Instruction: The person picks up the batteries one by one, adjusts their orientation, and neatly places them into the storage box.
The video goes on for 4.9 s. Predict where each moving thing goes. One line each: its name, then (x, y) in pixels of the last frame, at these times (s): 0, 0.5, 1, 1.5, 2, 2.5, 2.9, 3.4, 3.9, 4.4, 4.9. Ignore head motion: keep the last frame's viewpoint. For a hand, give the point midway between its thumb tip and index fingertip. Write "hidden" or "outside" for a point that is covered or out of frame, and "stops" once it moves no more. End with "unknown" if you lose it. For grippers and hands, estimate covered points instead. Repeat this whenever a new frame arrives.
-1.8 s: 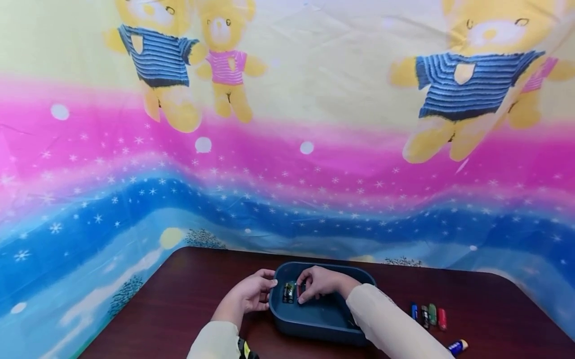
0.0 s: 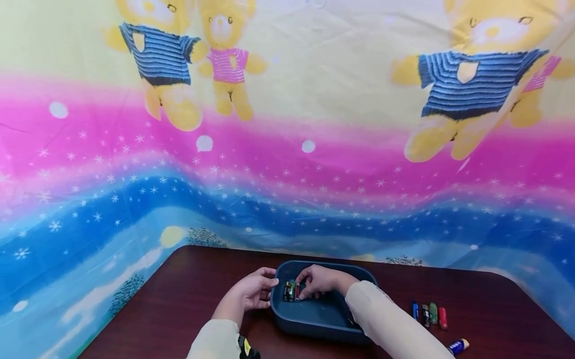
blue battery: (415, 312) (415, 312) (415, 312) (415, 312) (415, 312) (417, 313) (415, 309) (408, 285) (400, 282) (395, 283) (390, 278)
right hand: (300, 291) (305, 286) (338, 263) (402, 290) (420, 311) (419, 315) (416, 311) (412, 289) (402, 286) (396, 285) (394, 281)

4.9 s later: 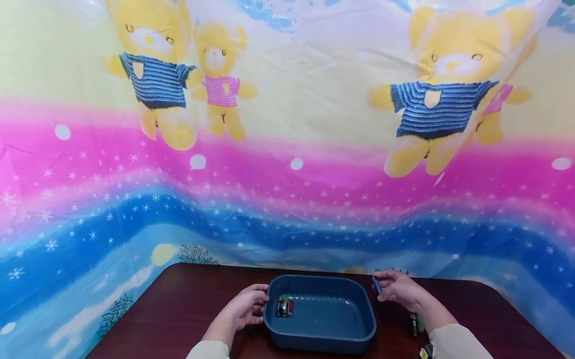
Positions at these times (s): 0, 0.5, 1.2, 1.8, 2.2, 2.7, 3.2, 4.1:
blue battery: (376, 286) (369, 278) (365, 275) (354, 266) (345, 259) (334, 255) (325, 264) (305, 296)
right hand: (380, 289) (371, 282) (367, 279) (357, 268) (349, 261) (338, 257) (328, 266) (309, 299)

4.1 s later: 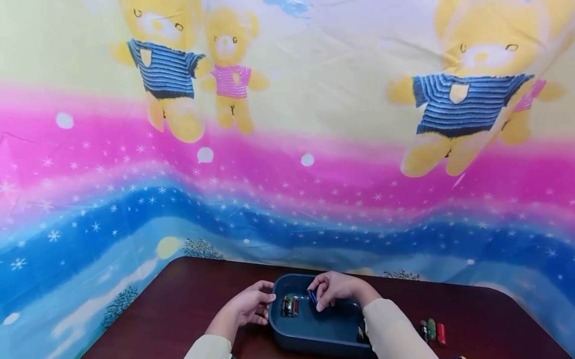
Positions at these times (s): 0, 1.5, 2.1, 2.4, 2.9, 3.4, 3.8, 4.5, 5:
blue battery: (313, 297) (302, 305) stops
right hand: (316, 301) (307, 304) (306, 303) (306, 302) (312, 294) (329, 284) (353, 278) (403, 298) (427, 326)

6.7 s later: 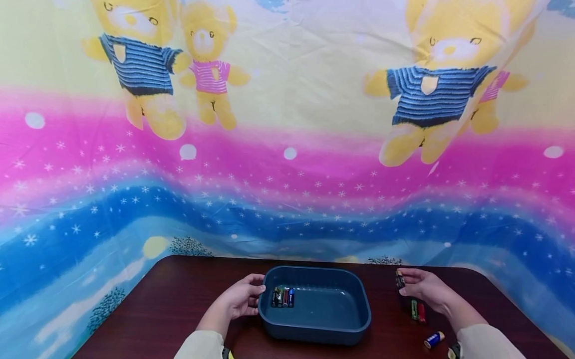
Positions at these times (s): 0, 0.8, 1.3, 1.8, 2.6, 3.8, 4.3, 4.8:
black battery: (400, 281) (389, 273) (383, 269) (371, 261) (339, 255) (312, 275) (306, 291) (303, 296)
right hand: (404, 283) (394, 276) (387, 271) (374, 263) (342, 254) (315, 275) (308, 292) (305, 297)

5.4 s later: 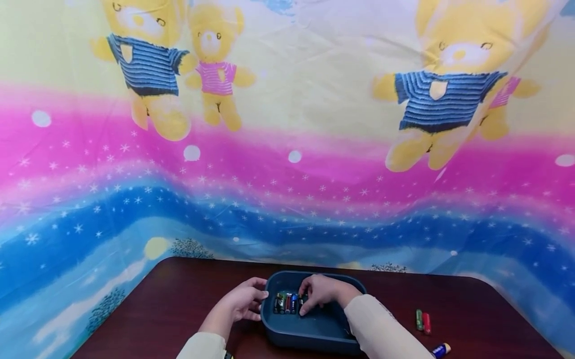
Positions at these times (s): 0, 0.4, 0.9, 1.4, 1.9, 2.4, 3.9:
right hand: (303, 304) (304, 304) (302, 302) (302, 300) (302, 299) (304, 299) (345, 276)

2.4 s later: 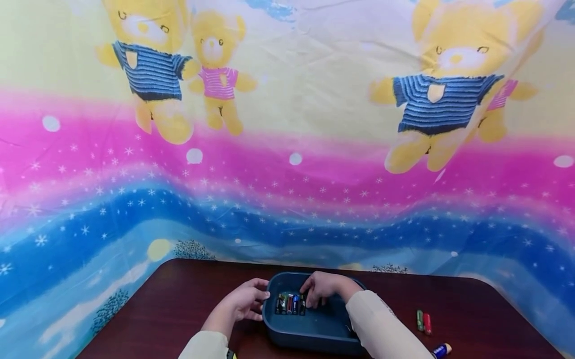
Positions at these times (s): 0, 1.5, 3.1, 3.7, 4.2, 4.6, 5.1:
green battery: (420, 320) hidden (421, 319) (422, 319) (419, 303) (417, 291) (411, 290)
right hand: (306, 299) (346, 277) (425, 321) (426, 324) unknown

